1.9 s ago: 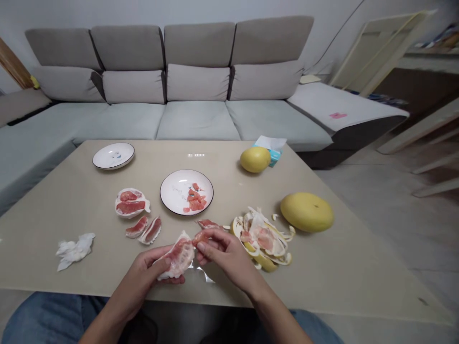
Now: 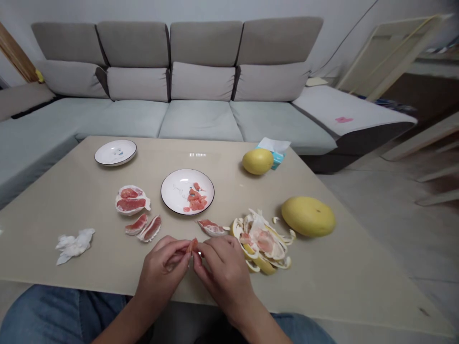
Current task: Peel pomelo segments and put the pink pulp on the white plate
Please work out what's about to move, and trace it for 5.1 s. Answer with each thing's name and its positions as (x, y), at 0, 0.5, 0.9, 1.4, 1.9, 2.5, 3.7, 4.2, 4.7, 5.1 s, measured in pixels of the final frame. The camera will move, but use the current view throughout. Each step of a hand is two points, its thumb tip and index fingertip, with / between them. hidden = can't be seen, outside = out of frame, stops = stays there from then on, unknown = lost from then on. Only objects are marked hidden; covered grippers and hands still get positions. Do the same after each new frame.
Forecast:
chunk of pink pomelo pulp: (194, 246) (191, 247) (195, 248) (196, 249) (199, 250) (198, 249) (201, 256) (204, 259) (196, 249) (194, 249)
left hand: (191, 254)/(196, 244) (188, 248)/(190, 243) (192, 252)/(196, 247) (194, 252)/(196, 247) (195, 254)/(201, 249) (193, 252)/(199, 248) (195, 258)/(200, 254) (197, 260)/(204, 256) (194, 250)/(194, 245) (192, 249)/(191, 245)
right hand: (197, 250)/(193, 253) (245, 228)/(243, 232) (205, 252)/(198, 250) (214, 246)/(209, 249) (209, 249)/(204, 250) (244, 234)/(246, 243) (223, 249)/(212, 249) (217, 253)/(211, 258) (204, 263)/(201, 249) (233, 240)/(225, 236)

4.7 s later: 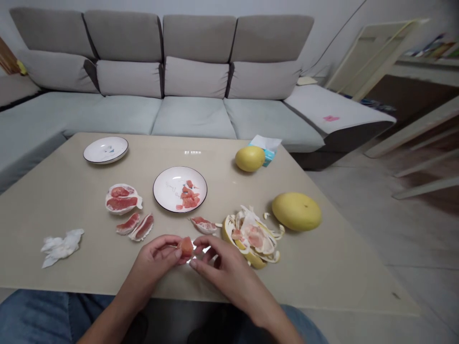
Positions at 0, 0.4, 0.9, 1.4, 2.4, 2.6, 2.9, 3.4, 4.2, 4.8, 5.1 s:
pomelo segment with white membrane: hidden hidden hidden hidden (154, 259) (154, 259) (154, 259) (160, 255) (167, 265) stops
chunk of pink pomelo pulp: (186, 247) (185, 247) (188, 253) (176, 243) (181, 195) (186, 200) (179, 193) (175, 195) stops
broken piece of pink pomelo pulp: hidden hidden hidden (193, 247) (198, 196) hidden hidden hidden hidden hidden hidden
left hand: (185, 248)/(185, 243) (182, 247)/(182, 243) (188, 256)/(186, 251) (175, 241)/(178, 241) (186, 199)/(187, 194) (188, 206)/(193, 199) (185, 189)/(186, 184) (164, 255)/(166, 237) (173, 265)/(177, 272) (174, 262)/(173, 278) (176, 266)/(175, 281)
right hand: (196, 260)/(193, 247) (224, 236)/(217, 233) (191, 254)/(187, 252) (196, 243)/(193, 244) (199, 198)/(194, 194) (209, 213)/(202, 212) (209, 229)/(201, 231) (197, 245)/(189, 246) (173, 260)/(172, 250) (181, 256)/(172, 252) (176, 260)/(175, 255)

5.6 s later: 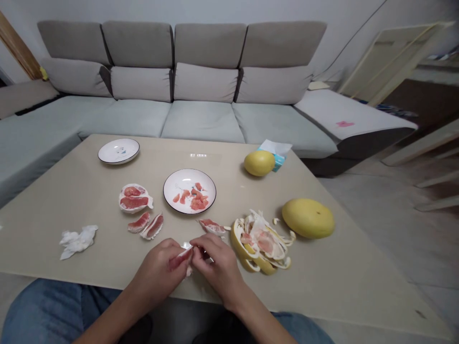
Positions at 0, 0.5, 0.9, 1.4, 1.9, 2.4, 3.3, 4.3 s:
pomelo segment with white membrane: (181, 259) (182, 253) (184, 251) (172, 250) (163, 246) (186, 252) (185, 258) (197, 261)
left hand: (187, 257)/(191, 268) (185, 251)/(191, 260) (189, 249)/(194, 256) (178, 246)/(179, 253) (170, 241)/(167, 228) (186, 253)/(183, 235) (188, 256)/(183, 232) (202, 271)/(193, 237)
right hand: (197, 248)/(188, 245) (196, 244)/(191, 240) (200, 239)/(197, 238) (204, 209)/(200, 206) (206, 225)/(199, 224) (194, 252)/(194, 258) (196, 270)/(184, 270) (214, 259)/(213, 265)

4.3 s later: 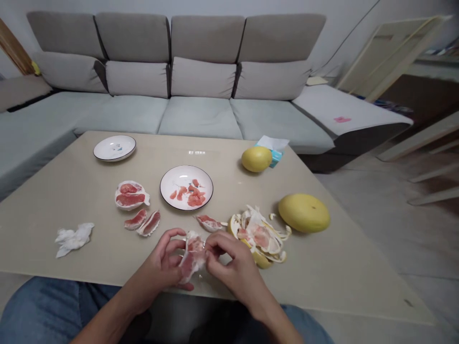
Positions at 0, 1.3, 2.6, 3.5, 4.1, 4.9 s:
pomelo segment with white membrane: (191, 256) (183, 258) (179, 245) (183, 252) (180, 257) (175, 249)
scrap of white pomelo membrane: hidden (196, 262) (254, 229) stops
left hand: (196, 266)/(188, 233) (191, 253)/(192, 247) (180, 238)/(176, 231) (193, 254)/(192, 250) (187, 259)/(188, 256) (181, 246)/(173, 236)
right hand: (209, 254)/(208, 259) (185, 273)/(196, 262) (262, 227)/(254, 218) (200, 255)/(195, 258) (198, 255)/(196, 263) (206, 256)/(202, 261)

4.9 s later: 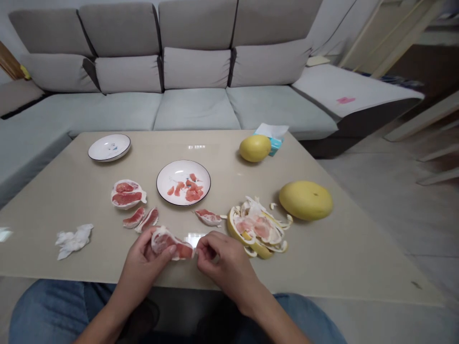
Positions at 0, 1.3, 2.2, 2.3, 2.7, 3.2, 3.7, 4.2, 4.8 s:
pomelo segment with white membrane: (171, 246) (172, 245) (178, 256) (178, 257) (172, 256) (177, 256) (174, 253) (174, 257) (171, 255)
left hand: (176, 243)/(169, 233) (175, 244)/(169, 238) (182, 260)/(178, 261) (181, 260)/(177, 260) (175, 256)/(169, 254) (183, 258)/(178, 254) (179, 255)/(175, 250) (178, 253)/(176, 251) (168, 248)/(169, 245)
right hand: (204, 252)/(200, 256) (189, 250)/(196, 232) (197, 257)/(192, 255) (194, 256)/(189, 251) (185, 250)/(185, 242) (197, 251)/(191, 241) (186, 245)/(189, 234) (193, 242)/(192, 241) (191, 236)/(190, 238)

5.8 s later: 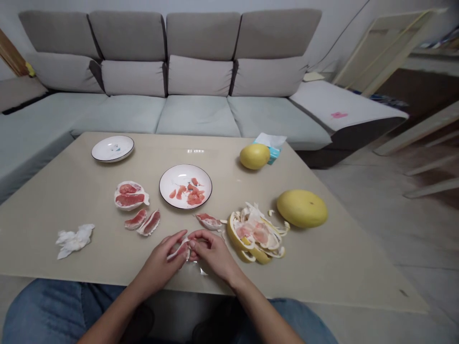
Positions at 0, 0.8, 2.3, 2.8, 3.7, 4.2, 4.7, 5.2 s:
pomelo segment with white membrane: (180, 250) (171, 259) hidden hidden hidden (171, 246) (183, 237) (193, 230)
small bit of pink pomelo pulp: hidden (191, 241) (195, 240) (194, 240) (196, 245) (212, 229) (221, 226) (221, 228)
left hand: (187, 249)/(189, 233) (182, 244)/(185, 239) (196, 244)/(196, 234) (194, 243)/(191, 237) (193, 240)/(191, 239) (185, 205)/(187, 205) (196, 239)/(200, 246) (193, 232)/(195, 239)
right hand: (189, 241)/(188, 240) (192, 235)/(190, 233) (199, 245)/(193, 235) (196, 243)/(193, 236) (199, 239)/(195, 238) (213, 225)/(210, 222) (222, 220)/(219, 216) (222, 221)/(218, 217)

